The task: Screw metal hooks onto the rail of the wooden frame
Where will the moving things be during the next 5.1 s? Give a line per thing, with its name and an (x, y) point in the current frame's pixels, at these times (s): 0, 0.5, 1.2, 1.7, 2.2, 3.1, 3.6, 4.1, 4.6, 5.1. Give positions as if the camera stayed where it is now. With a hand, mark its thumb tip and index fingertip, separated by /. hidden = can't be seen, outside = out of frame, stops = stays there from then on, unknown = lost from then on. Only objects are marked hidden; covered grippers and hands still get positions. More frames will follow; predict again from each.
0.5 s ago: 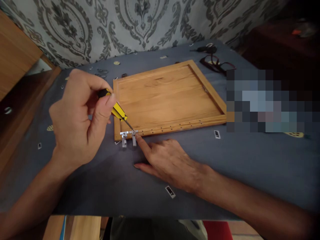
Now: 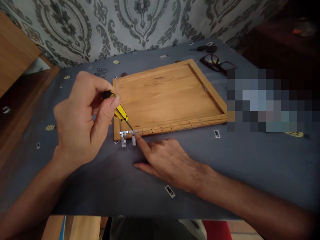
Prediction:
left hand: (112, 97)/(117, 97) (112, 97)/(115, 96) (114, 98)/(120, 97) (114, 99)/(120, 94) (125, 102)/(122, 91) (119, 102)/(123, 85) (116, 101)/(120, 89) (115, 101)/(121, 90) (117, 101)/(124, 91) (117, 101)/(126, 88)
right hand: (137, 162)/(135, 135) (137, 163)/(135, 135) (137, 163)/(136, 135) (137, 163)/(135, 134) (137, 163)/(135, 134) (136, 163)/(136, 135) (132, 148)/(137, 140) (133, 147)/(136, 137) stops

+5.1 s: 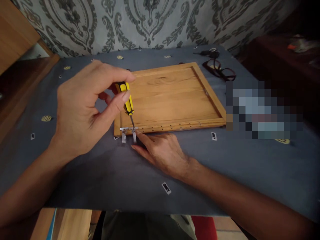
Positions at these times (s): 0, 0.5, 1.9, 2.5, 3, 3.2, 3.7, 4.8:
left hand: (125, 95)/(136, 82) (124, 93)/(129, 73) (126, 95)/(128, 77) (124, 94)/(130, 77) unknown

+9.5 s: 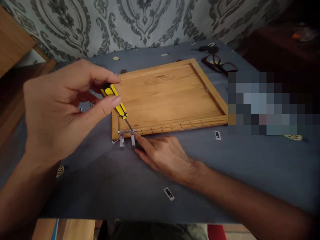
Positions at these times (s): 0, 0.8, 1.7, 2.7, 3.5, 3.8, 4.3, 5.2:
yellow and black screwdriver: (120, 109) (117, 108) (116, 111) (114, 114) (117, 115) (119, 113) (121, 113) (122, 112)
left hand: (117, 99)/(117, 77) (113, 97)/(116, 80) (115, 101)/(119, 84) (116, 105)/(123, 89) (120, 110)/(123, 84) (120, 108)/(114, 79) (121, 112)/(126, 83) (120, 108)/(125, 85)

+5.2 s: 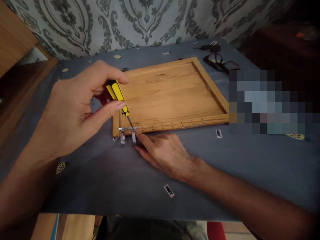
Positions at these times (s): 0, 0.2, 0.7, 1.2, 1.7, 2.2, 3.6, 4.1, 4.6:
yellow and black screwdriver: (123, 107) (124, 107) (124, 106) (115, 101) (121, 106) (123, 107) hidden hidden hidden
left hand: (122, 104)/(128, 80) (122, 104)/(130, 79) (120, 105)/(132, 82) (111, 98)/(122, 70) (117, 106)/(126, 79) (121, 106)/(131, 84) unknown

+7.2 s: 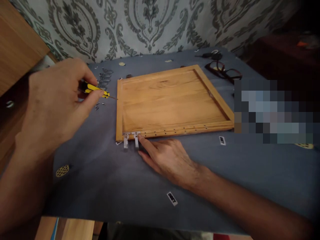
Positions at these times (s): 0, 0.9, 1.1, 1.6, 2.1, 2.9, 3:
yellow and black screwdriver: (98, 92) (140, 110) stops
small metal screw: hidden hidden hidden hidden (117, 107) (138, 134) (138, 135)
left hand: (102, 92)/(95, 84) (110, 95)/(117, 96) (102, 99)/(100, 97) (104, 104)/(104, 105) (116, 107)/(114, 108) (135, 132)/(133, 137) (135, 132)/(133, 138)

